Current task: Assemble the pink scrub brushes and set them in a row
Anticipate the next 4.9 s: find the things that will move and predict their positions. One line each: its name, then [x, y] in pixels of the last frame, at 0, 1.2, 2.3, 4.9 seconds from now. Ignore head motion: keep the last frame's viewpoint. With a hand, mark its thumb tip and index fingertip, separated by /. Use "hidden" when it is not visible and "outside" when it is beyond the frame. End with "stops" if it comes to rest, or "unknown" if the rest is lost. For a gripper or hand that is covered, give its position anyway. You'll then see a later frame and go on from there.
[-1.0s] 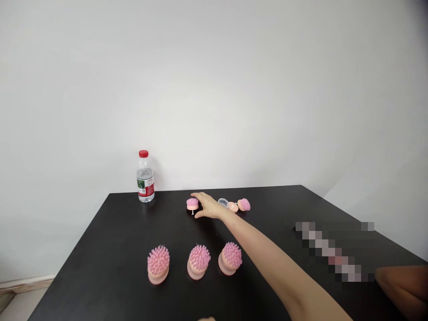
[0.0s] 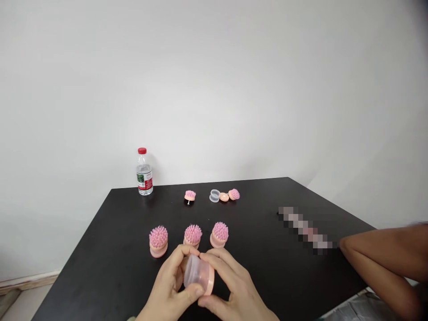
clear plastic brush cylinder: [196, 274] [184, 281] [169, 196] [168, 198]
round peach brush cap: [209, 280] [213, 297] [178, 198] [180, 200]
pink bristle brush head: [220, 232] [220, 232] [220, 232] [225, 250]
clear plastic brush cylinder: [218, 241] [218, 241] [218, 241] [214, 257]
round peach brush cap: [217, 244] [217, 244] [217, 244] [208, 262]
left hand: [202, 284]/[201, 258] [182, 255]/[187, 277] [174, 196]/[173, 192] outside/[190, 281]
right hand: [202, 302]/[194, 260] [218, 290]/[203, 285] [177, 205]/[177, 198] [216, 266]/[216, 233]

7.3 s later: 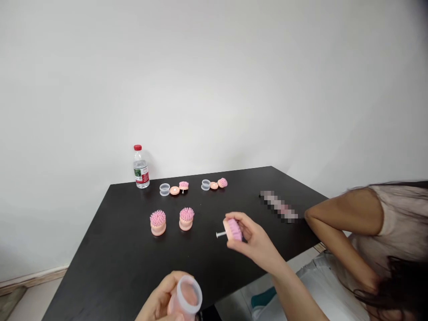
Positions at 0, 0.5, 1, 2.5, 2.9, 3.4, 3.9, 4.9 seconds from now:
pink bristle brush head: [233, 230] [231, 208] [228, 203] stops
clear plastic brush cylinder: hidden hidden [207, 258] [205, 267] [211, 272] [216, 237] [213, 224] [208, 205]
round peach brush cap: hidden hidden [207, 259] [215, 269] [220, 272] [226, 218] [229, 209] [216, 207]
right hand: [228, 239]/[225, 218] [229, 214]/[226, 202] [226, 212]/[222, 195] [219, 279]/[206, 259] [217, 283]/[212, 266] [225, 222]/[226, 212] [230, 213]/[226, 210] [216, 215]/[214, 207]

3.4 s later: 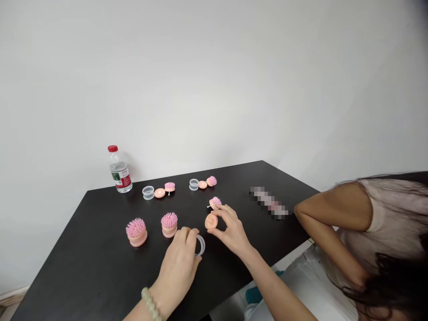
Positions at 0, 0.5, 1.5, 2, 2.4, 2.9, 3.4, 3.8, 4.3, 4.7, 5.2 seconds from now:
clear plastic brush cylinder: [199, 245] [197, 230] [194, 208] [196, 206] [195, 209] stops
round peach brush cap: [211, 222] [214, 212] [203, 209] stops
pink bristle brush head: [169, 221] [169, 221] [169, 221] [169, 221] [169, 221] [172, 227] [175, 236] [175, 242] [174, 238] [175, 238] [186, 244]
clear plastic brush cylinder: [170, 232] [170, 232] [170, 232] [170, 232] [168, 233] [165, 235] [168, 245] [167, 248] [168, 247] [168, 248] [168, 277]
round peach brush cap: [170, 235] [170, 235] [170, 235] [170, 235] [166, 238] [161, 241] [162, 251] [159, 253] [161, 254] [161, 254] [157, 290]
left hand: [189, 253]/[200, 233] [187, 220]/[198, 212] [187, 214]/[194, 202] [195, 214]/[199, 200] [185, 241]/[192, 234] [168, 245]/[162, 230] [170, 250]/[167, 246] [170, 255]/[164, 246] [169, 250]/[164, 246] [172, 252]/[165, 247] [168, 260]/[171, 265]
right hand: [211, 227]/[211, 216] [216, 216]/[211, 214] [203, 218]/[201, 209] [206, 219]/[201, 204] [185, 237]/[182, 210] [168, 241]/[169, 223] [168, 250]/[167, 237] [171, 269]/[165, 228] [169, 254]/[168, 237] [170, 255]/[169, 237] [187, 267]/[183, 244]

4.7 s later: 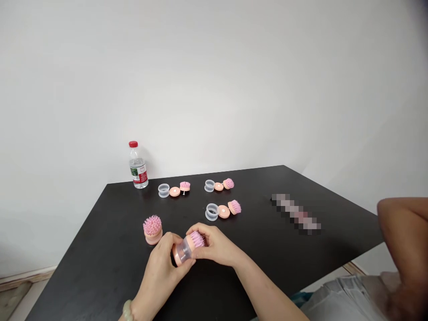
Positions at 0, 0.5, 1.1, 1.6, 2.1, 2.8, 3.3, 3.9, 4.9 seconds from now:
pink bristle brush head: [195, 241] [214, 250] [186, 224] [182, 220] stops
clear plastic brush cylinder: [185, 250] [186, 283] [194, 297] [194, 298] [189, 283] [180, 247] [179, 248] [179, 251] [172, 249]
round peach brush cap: [177, 255] [174, 294] [182, 292] [184, 293] [188, 283] [191, 244] [189, 248] [189, 249] [185, 213]
left hand: [190, 256]/[183, 249] [189, 265]/[190, 270] outside/[197, 285] outside/[198, 287] [187, 315]/[197, 269] [188, 255]/[181, 236] [185, 239]/[182, 250] [188, 240]/[184, 251] [176, 248]/[171, 247]
right hand: [188, 259]/[186, 239] [212, 277]/[204, 248] [183, 232]/[182, 218] [182, 236]/[179, 209] [184, 241]/[184, 209] [187, 270]/[184, 234] [183, 280]/[182, 236] [183, 273]/[180, 239] [180, 224]/[184, 206]

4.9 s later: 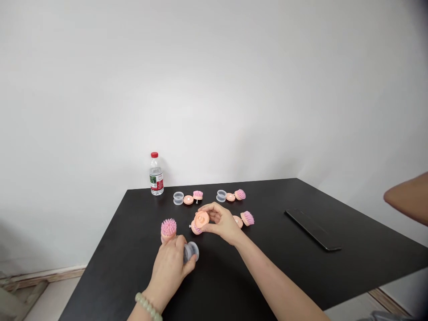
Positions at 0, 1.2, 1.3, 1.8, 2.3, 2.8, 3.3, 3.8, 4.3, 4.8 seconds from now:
clear plastic brush cylinder: [191, 252] [165, 233] [165, 232] [162, 231] [168, 231] [169, 226] stops
round peach brush cap: [201, 219] [182, 217] [182, 216] [179, 226] [181, 230] [184, 228] stops
pink bristle brush head: [169, 227] [169, 227] [169, 227] [169, 227] [169, 227] [169, 227] [136, 216] [145, 211] [190, 236] [192, 247]
clear plastic brush cylinder: [167, 237] [167, 237] [167, 237] [167, 237] [167, 237] [167, 237] [135, 226] [142, 222] [179, 241] [180, 250]
round peach brush cap: [173, 243] [173, 243] [173, 243] [173, 243] [173, 243] [173, 243] [157, 236] [138, 227] hidden hidden
left hand: [193, 253]/[188, 252] [164, 236]/[163, 224] [163, 236]/[165, 223] [162, 234]/[159, 217] [167, 236]/[168, 225] [164, 231]/[162, 215] [140, 217]/[134, 214] [151, 216]/[141, 212] [178, 244]/[178, 230] [196, 255]/[183, 247]
right hand: [198, 229]/[201, 213] [187, 226]/[177, 214] [187, 225]/[177, 209] [187, 228]/[178, 225] [187, 238]/[180, 229] [199, 226]/[192, 221] [199, 234]/[189, 228] [166, 241]/[165, 214] [174, 257]/[180, 225] [178, 278]/[181, 243]

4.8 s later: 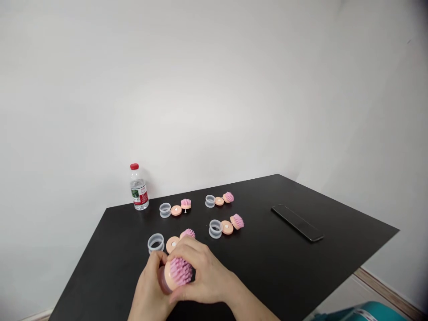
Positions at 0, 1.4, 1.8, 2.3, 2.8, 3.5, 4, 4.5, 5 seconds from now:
pink bristle brush head: [179, 272] [182, 269] [183, 267] [184, 272] [194, 272] [195, 248] [148, 255] [118, 258] [113, 262]
clear plastic brush cylinder: [165, 278] [170, 281] [170, 280] [170, 286] [175, 305] outside [48, 267] [61, 270] [77, 266]
round peach brush cap: hidden hidden hidden hidden [173, 307] outside [65, 268] [62, 279] [78, 277]
left hand: [185, 279]/[170, 272] [190, 289]/[175, 272] [191, 286]/[178, 267] [191, 308]/[188, 268] outside/[184, 292] outside [64, 263]/[67, 254] [78, 264]/[65, 260] [89, 265]/[84, 255]
right hand: [161, 317]/[166, 269] [178, 301]/[165, 261] [179, 296]/[168, 254] [178, 312]/[168, 255] outside/[182, 251] [206, 247]/[183, 234] [143, 277]/[139, 245] [115, 274]/[113, 256] [114, 284]/[107, 247]

